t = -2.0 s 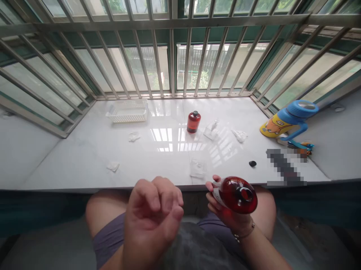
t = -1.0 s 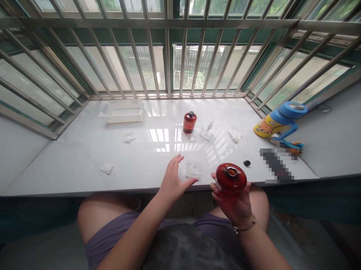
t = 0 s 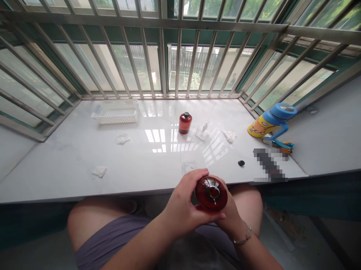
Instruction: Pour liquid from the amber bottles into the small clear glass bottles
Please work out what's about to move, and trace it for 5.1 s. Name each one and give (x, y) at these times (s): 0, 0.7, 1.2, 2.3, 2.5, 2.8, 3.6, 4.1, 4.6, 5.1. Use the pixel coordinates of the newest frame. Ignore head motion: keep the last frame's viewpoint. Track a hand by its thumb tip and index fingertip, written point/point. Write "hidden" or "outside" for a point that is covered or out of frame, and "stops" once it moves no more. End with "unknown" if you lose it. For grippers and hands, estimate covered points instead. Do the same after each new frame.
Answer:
amber bottle with white label: (210, 194) (219, 179) (203, 182) (198, 181) stops
square clear glass bottle: (188, 167) (187, 169) (175, 183) (169, 188) stops
left hand: (226, 226)/(209, 174) (191, 177)/(185, 160) (179, 190)/(174, 170) (175, 194)/(170, 175) (175, 194)/(169, 174) (174, 195)/(170, 174) stops
right hand: (197, 202)/(206, 177) (209, 185)/(222, 170) (204, 190)/(206, 171) (206, 187)/(197, 170) (207, 187)/(197, 170) (207, 187)/(198, 169) stops

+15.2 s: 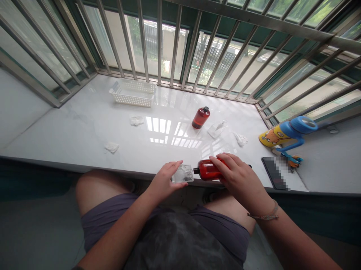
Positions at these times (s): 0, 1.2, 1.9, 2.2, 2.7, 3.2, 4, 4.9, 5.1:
amber bottle with white label: (213, 170) (212, 170) (212, 169) (212, 169) (211, 169) (208, 172) (215, 185) (201, 193) (209, 190)
square clear glass bottle: (182, 173) (182, 173) (182, 173) (182, 174) (182, 173) (181, 174) (177, 165) (169, 131) (173, 140)
left hand: (185, 183)/(184, 161) (185, 183)/(184, 161) (186, 183)/(184, 162) (185, 184)/(184, 161) (185, 183)/(185, 161) (185, 184)/(184, 163) (181, 176)/(173, 156) (170, 144)/(159, 124) (174, 149)/(164, 134)
right hand: (222, 170)/(211, 157) (223, 170)/(211, 157) (223, 170)/(210, 157) (222, 169)/(210, 157) (224, 168)/(209, 157) (218, 174)/(207, 160) (204, 189)/(217, 173) (193, 200)/(201, 181) (198, 196)/(208, 179)

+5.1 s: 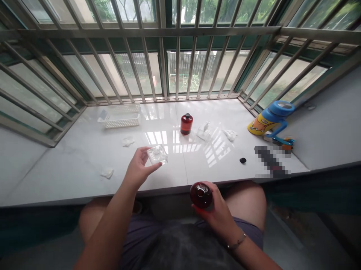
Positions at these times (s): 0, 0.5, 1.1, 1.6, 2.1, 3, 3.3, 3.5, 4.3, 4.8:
amber bottle with white label: (201, 196) (214, 176) (198, 162) stops
square clear glass bottle: (157, 155) (174, 160) (161, 167) stops
black screw cap: (243, 160) (243, 160) (243, 160) (243, 160) (244, 159) (202, 157) stops
left hand: (162, 162)/(151, 151) (177, 165)/(168, 155) (162, 172)/(156, 161) (165, 172)/(150, 153) (207, 172)/(198, 149) (206, 166)/(204, 153) stops
right hand: (197, 204)/(202, 183) (206, 184)/(215, 166) (192, 176)/(200, 152) (241, 161)/(243, 155) (243, 160)/(244, 158) (204, 161)/(200, 157) (203, 163)/(202, 156) (207, 165)/(209, 156) (211, 166)/(215, 157) (205, 163)/(208, 152)

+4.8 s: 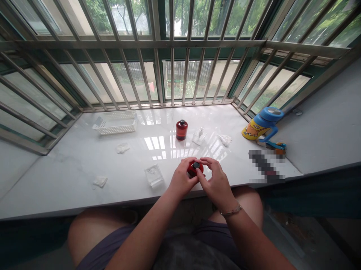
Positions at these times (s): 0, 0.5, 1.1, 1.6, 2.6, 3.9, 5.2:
amber bottle with white label: (195, 170) (194, 170) (191, 170) (191, 152) (187, 144) stops
square clear glass bottle: (154, 176) (154, 176) (154, 176) (154, 176) (154, 176) (164, 175) (171, 173)
black screw cap: (196, 165) (196, 164) (194, 165) (193, 144) (188, 136) stops
white pump head with tube: (225, 140) (225, 140) (225, 140) (225, 140) (222, 140) (188, 182) (170, 169)
left hand: (201, 174)/(199, 161) (199, 173)/(198, 160) (186, 195)/(183, 180) (124, 222)/(123, 218) (96, 219)/(86, 213) (169, 181)/(161, 166) (179, 177)/(169, 162)
right hand: (199, 170)/(201, 159) (197, 168)/(196, 167) (196, 171)/(193, 167) (194, 147)/(194, 144) (221, 143)/(225, 137) (190, 181)/(187, 175) (175, 181)/(178, 162)

